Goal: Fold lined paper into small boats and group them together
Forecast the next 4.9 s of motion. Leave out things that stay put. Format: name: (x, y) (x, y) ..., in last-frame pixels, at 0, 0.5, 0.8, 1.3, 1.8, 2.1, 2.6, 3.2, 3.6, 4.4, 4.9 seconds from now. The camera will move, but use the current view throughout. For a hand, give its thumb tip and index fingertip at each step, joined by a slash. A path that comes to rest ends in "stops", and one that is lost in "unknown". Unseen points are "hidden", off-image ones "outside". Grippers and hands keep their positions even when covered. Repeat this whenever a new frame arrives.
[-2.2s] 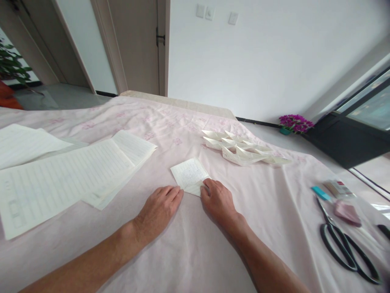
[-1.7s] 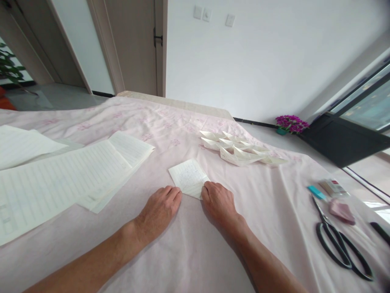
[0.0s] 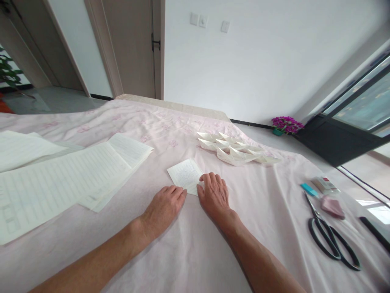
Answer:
folded lined paper: (187, 177) (190, 177) (192, 179) (192, 180) (190, 181) (186, 183) (186, 186) (193, 192) (194, 190) (189, 199) (190, 199)
left hand: (178, 201)/(186, 193) (179, 201)/(185, 197) (177, 202)/(184, 196) (175, 204)/(181, 197) (176, 200)/(184, 191) (170, 201)/(181, 192) (174, 208)/(182, 192) (179, 204)/(188, 197) (178, 201)/(186, 196) (173, 195)/(184, 187) (173, 194)/(182, 188)
right hand: (201, 185)/(201, 183) (199, 201)/(194, 197) (215, 207)/(208, 200) (221, 206)/(217, 209) (213, 208)/(210, 212) (188, 217)/(188, 219) (191, 258)/(182, 225) (194, 173)/(198, 160) (188, 172)/(192, 170) (197, 181)/(183, 180) (196, 182)/(183, 182)

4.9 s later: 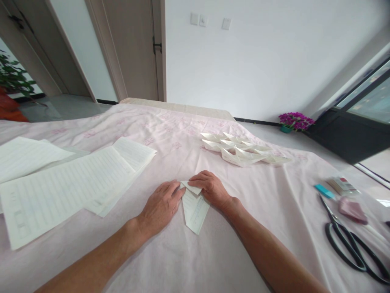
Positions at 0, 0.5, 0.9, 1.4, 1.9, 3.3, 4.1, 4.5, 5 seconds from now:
left hand: (177, 198)/(186, 191) (177, 197)/(186, 191) (177, 198)/(186, 190) (178, 198)/(185, 190) (177, 199)/(189, 189) (178, 198)/(193, 192) stops
right hand: (200, 185)/(187, 185) (200, 186)/(187, 186) (200, 186)/(188, 187) (204, 182)/(194, 185) (202, 182)/(194, 184) (215, 187)/(199, 183) (212, 177)/(203, 174) (200, 175)/(201, 169) (214, 178)/(209, 170)

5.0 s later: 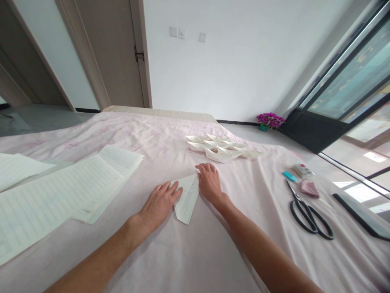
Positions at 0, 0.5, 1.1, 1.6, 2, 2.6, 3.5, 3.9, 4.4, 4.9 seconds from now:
left hand: (170, 196)/(182, 190) (166, 202)/(180, 193) (174, 233)/(188, 222) (169, 205)/(180, 203) (175, 211)/(182, 196) (176, 210)/(182, 199) (172, 197)/(171, 201) (169, 195)/(164, 201) (165, 195)/(167, 191) (174, 202)/(186, 193)
right hand: (198, 174)/(194, 168) (182, 196)/(181, 181) (183, 195)/(181, 180) (199, 191)/(199, 194) (200, 206)/(195, 198) (203, 202)/(193, 199) (198, 190)/(198, 193) (199, 189)/(198, 189) (200, 187)/(199, 186) (198, 189)/(198, 190)

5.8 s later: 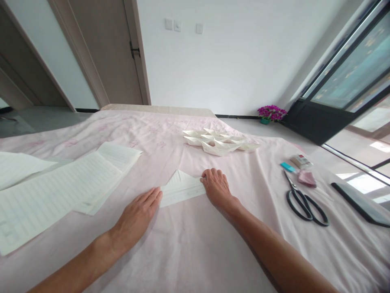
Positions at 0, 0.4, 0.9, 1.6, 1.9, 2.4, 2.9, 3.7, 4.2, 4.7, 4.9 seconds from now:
folded lined paper: (182, 188) (184, 189) (182, 195) (174, 173) (177, 183) (177, 182) stops
left hand: (147, 204)/(162, 194) (180, 189)/(186, 181) (182, 188)/(180, 182) (169, 177)/(166, 167) (164, 191)/(172, 188) (164, 192)/(164, 194) (161, 186)/(160, 190) (160, 186)/(155, 191) (160, 186)/(154, 191) (158, 185)/(160, 182) (162, 189)/(172, 187)
right hand: (203, 179)/(204, 179) (203, 179)/(204, 178) (207, 177)/(206, 171) (195, 175)/(190, 174) (191, 187)/(187, 187) (194, 184)/(192, 188) (193, 180)/(194, 182) (193, 180)/(194, 180) (193, 180)/(194, 181) (193, 181)/(194, 178) (193, 181)/(195, 176)

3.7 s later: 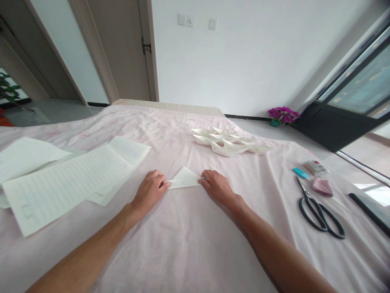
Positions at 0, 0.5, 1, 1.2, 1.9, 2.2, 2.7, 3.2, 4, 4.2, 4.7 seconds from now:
left hand: (169, 183)/(163, 188) (169, 182)/(163, 187) (167, 182)/(169, 179) (171, 186)/(180, 184) (174, 195)/(182, 190) (167, 197)/(177, 190) (152, 200)/(166, 192) (166, 187)/(165, 188) (175, 181)/(170, 183) (175, 181)/(170, 184) (174, 181)/(167, 185)
right hand: (201, 180)/(203, 180) (201, 180)/(203, 180) (201, 180)/(203, 178) (201, 180)/(204, 175) (189, 184)/(192, 183) (198, 182)/(200, 181) (212, 179)/(212, 180) (206, 182)/(211, 179) (208, 183)/(210, 172) (209, 183)/(206, 181) (208, 182)/(209, 185)

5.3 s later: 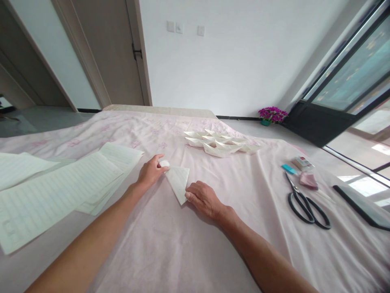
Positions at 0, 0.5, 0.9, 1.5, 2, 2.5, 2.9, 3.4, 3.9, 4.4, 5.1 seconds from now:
left hand: (168, 168)/(163, 156) (177, 175)/(180, 171) (174, 209)/(174, 193) (166, 201)/(165, 199) (165, 201)/(164, 200) (165, 202)/(163, 200) (164, 201)/(163, 200) (165, 202)/(164, 200) (166, 202)/(165, 200) (165, 203)/(168, 202) (166, 211)/(172, 206)
right hand: (186, 193)/(192, 203) (188, 196)/(183, 197) (183, 197)/(178, 194) (179, 199)/(175, 198) (177, 202)/(177, 202) (177, 202)/(177, 203) (175, 198)/(176, 200) (176, 196)/(174, 197) (175, 197)/(175, 194) (180, 192)/(177, 191) (184, 193)/(175, 194)

